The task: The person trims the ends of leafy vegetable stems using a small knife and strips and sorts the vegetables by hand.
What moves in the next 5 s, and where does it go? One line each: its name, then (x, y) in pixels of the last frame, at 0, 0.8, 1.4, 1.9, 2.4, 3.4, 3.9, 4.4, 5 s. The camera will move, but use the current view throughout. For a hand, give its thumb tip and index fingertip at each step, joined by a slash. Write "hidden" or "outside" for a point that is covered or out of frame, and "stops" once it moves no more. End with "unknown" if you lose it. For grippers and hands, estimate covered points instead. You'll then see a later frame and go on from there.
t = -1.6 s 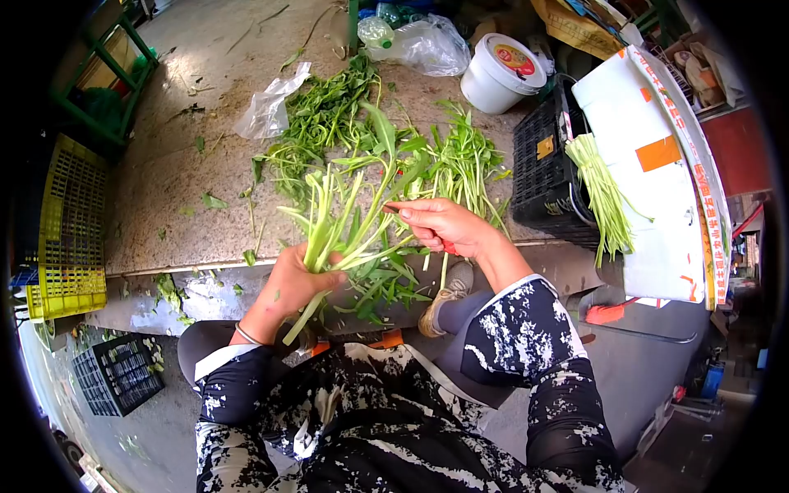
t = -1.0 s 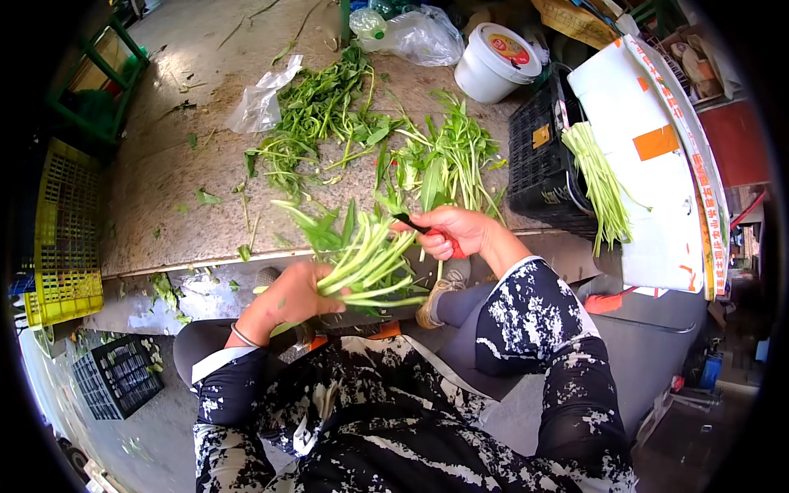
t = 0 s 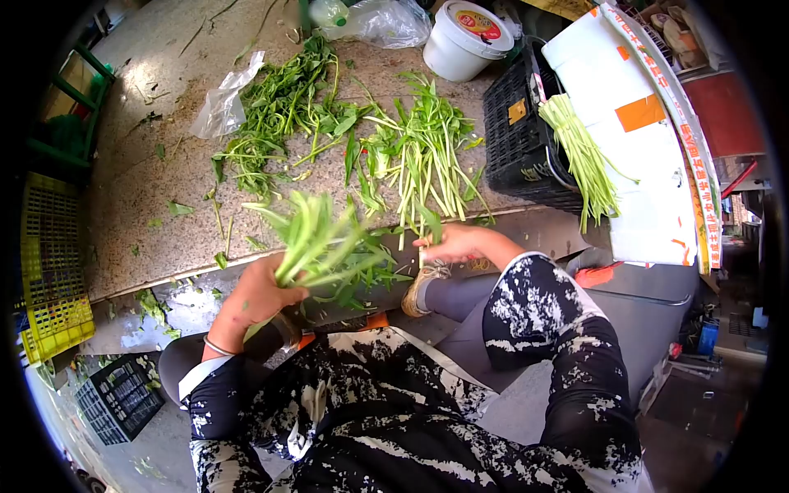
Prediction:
bunch of trimmed green stems: (300, 256) (278, 234) (291, 223) (290, 225) (303, 252) (298, 248) (290, 272) (280, 268) (275, 243)
small red-handled knife: hidden hidden (373, 201) (375, 183) (398, 246) (377, 244) (365, 243) hidden hidden
leafy green stem: hidden (436, 168) (319, 196) (323, 196) (357, 235) (340, 235) (331, 242) hidden hidden
left hand: (306, 296)/(304, 272) (297, 223)/(299, 219) (319, 209)/(311, 200) (320, 213)/(313, 207) (331, 272)/(327, 258) (320, 244)/(317, 237) (319, 274)/(312, 265) (302, 270)/(299, 263) (293, 245)/(295, 239)
right hand: (423, 261)/(423, 239) (429, 179)/(433, 180) (352, 215)/(346, 218) (369, 192)/(364, 170) (378, 231)/(367, 236) (343, 269)/(351, 265) (368, 212)/(333, 220) (378, 246)/(390, 235) (404, 135)/(406, 144)

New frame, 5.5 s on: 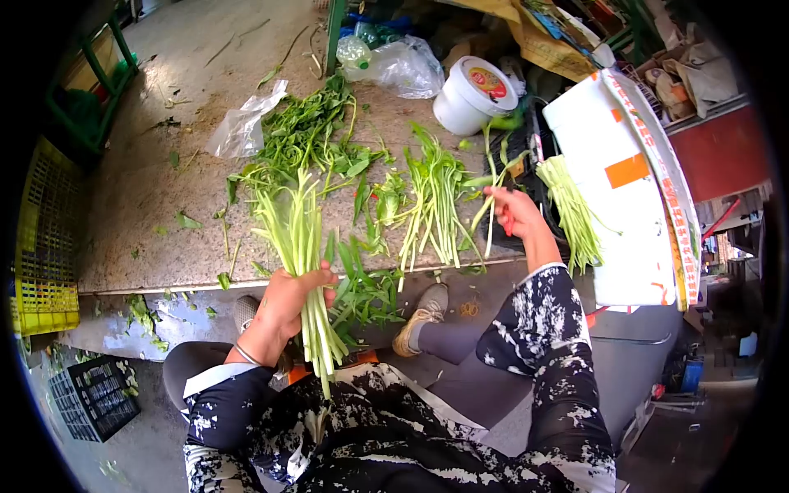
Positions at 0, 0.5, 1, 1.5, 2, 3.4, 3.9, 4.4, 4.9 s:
bunch of trimmed green stems: (306, 274) (341, 258) (332, 251) (323, 266) (327, 287) (311, 267) (350, 253) (341, 251) (332, 251)
small red-handled knife: (507, 222) (401, 249) (403, 272) (420, 271) (400, 277) (483, 215) (405, 267) (414, 257) (413, 240)
leafy green stem: (493, 187) (385, 239) (358, 252) (363, 264) (361, 307) hidden hidden hidden hidden
leafy green stem: hidden hidden hidden hidden hidden (477, 182) (375, 242) (368, 219) (362, 215)
left hand: (329, 274)/(327, 267) (365, 251)/(365, 246) (352, 241)/(353, 237) (351, 278)/(349, 266) (351, 313)/(349, 301) (332, 261)/(330, 256) (364, 243)/(373, 237) (359, 245)/(365, 232) (355, 256)/(351, 236)
right hand: (493, 184)/(487, 188) (377, 265)/(383, 264) (387, 223)/(378, 240) (398, 228)/(381, 237) (392, 248)/(362, 271) (476, 185)/(476, 188) (378, 279)/(384, 271) (416, 224)/(388, 231) (406, 230)/(399, 209)

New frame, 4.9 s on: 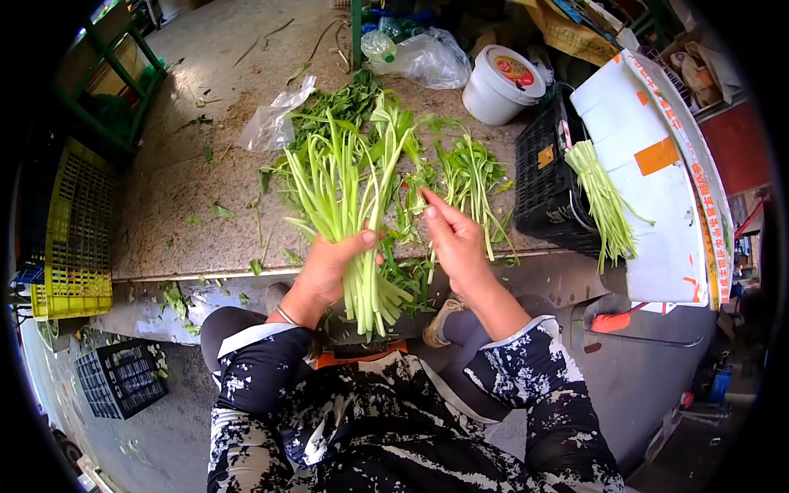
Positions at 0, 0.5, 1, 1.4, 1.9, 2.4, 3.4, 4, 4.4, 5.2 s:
bunch of trimmed green stems: (351, 232) (349, 252) (338, 254) (340, 263) (342, 267) (337, 274) (322, 248) (333, 248) (330, 254) (333, 267)
small red-handled knife: (433, 222) hidden hidden hidden (464, 260) (470, 254) hidden (392, 295) hidden hidden
leafy green stem: hidden hidden hidden hidden hidden hidden (448, 205) (367, 251) (355, 247) hidden
left hand: (373, 237)/(370, 218) (374, 272)/(372, 251) (363, 275)/(359, 261) (362, 285)/(361, 266) (362, 293)/(361, 277) (354, 297)/(355, 283) (341, 241)/(337, 227) (353, 243)/(352, 233) (355, 260)/(353, 247) (354, 280)/(351, 266)
right hand: (424, 211)/(419, 191) (433, 210)/(427, 191) (451, 202)/(447, 185) (405, 242)/(397, 217) (433, 215)/(421, 218) (453, 217)/(444, 231) (443, 215)/(450, 220) (373, 292)/(378, 288) (382, 287)/(371, 285) (421, 258)/(435, 261)

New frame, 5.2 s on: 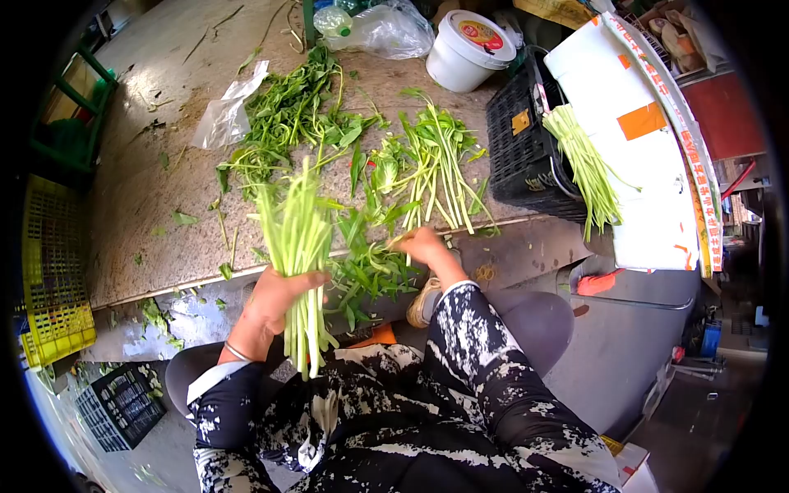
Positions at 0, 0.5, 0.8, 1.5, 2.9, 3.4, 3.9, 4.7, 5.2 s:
bunch of trimmed green stems: (300, 269) (294, 248) (296, 251) (299, 249) (290, 223) (286, 228) (301, 233) (320, 263) (325, 284)
small red-handled knife: hidden hidden hidden hidden (469, 217) hidden hidden (454, 241) hidden
long stem with broad leaves: hidden (445, 170) (424, 179) (465, 167) (408, 115) (350, 149) (333, 188) hidden hidden
left hand: (324, 280)/(320, 264) (319, 247)/(313, 236) (322, 254)/(315, 242) (322, 241)/(322, 240) (294, 191)/(302, 191) (289, 203)/(296, 191) (318, 236)/(322, 205) (342, 291)/(344, 246) (337, 314)/(329, 273)
right hand: (396, 240)/(411, 242) (434, 187)/(437, 195) (413, 196)/(423, 202) (472, 150)/(467, 158) (480, 162)/(460, 161) (406, 240)/(403, 220) (389, 250)/(373, 232) (424, 201)/(407, 201) (378, 233)/(369, 241)

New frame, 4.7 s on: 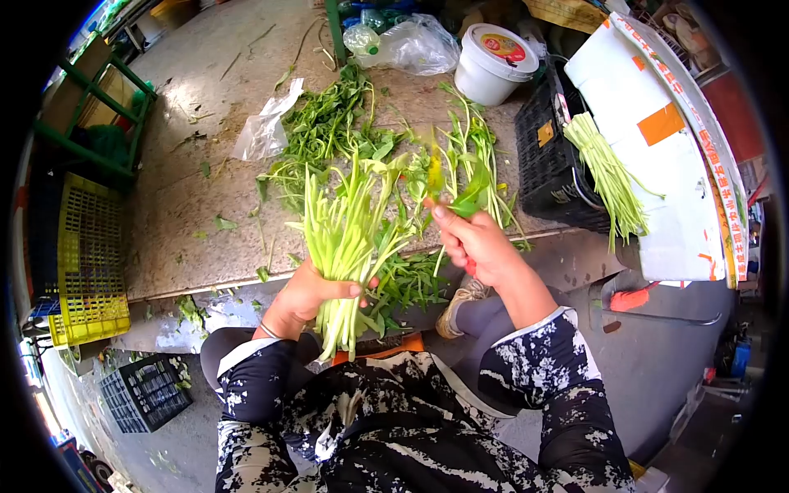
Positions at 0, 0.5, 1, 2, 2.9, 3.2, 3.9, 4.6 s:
bunch of trimmed green stems: (343, 265) (348, 286) (361, 279) (344, 270) (365, 267) (364, 264) (342, 213) (321, 202)
small red-handled knife: (459, 246) hidden hidden (535, 232) stops
left hand: (361, 291)/(366, 251) (356, 312)/(353, 277) (361, 312)/(367, 290) (317, 232)/(329, 217) (325, 222)/(346, 212) (344, 221)/(357, 210) (314, 184)/(325, 169) (309, 177)/(314, 160)
right hand: (437, 211)/(424, 211) (397, 240)/(391, 248) (415, 261)/(423, 268) (362, 268)/(372, 257) (373, 298)/(371, 260) (370, 295)/(368, 258) (423, 201)/(391, 176) (441, 185)/(400, 174)

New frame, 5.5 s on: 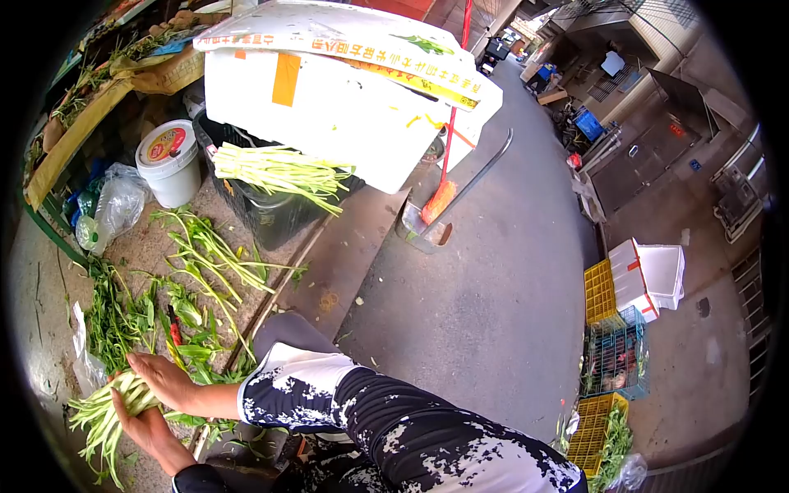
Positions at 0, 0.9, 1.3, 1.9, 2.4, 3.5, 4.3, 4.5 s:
bunch of trimmed green stems: (121, 404) (128, 398) (132, 387) (145, 392) (132, 400) (129, 405) (127, 398) (121, 400)
left hand: (113, 391)/(112, 376) (126, 389)/(120, 371) (150, 392)/(148, 378) (149, 398)/(146, 370) (132, 394)/(133, 378) (123, 400)/(120, 383) (128, 397)/(122, 380) (127, 390)/(112, 377)
right hand: (132, 355)/(131, 355) (134, 371)/(129, 362) (159, 383)/(144, 357) (170, 389)/(150, 375) (154, 411)/(140, 386) (148, 383)/(148, 350) (154, 378)/(145, 374) (154, 350)/(154, 352)

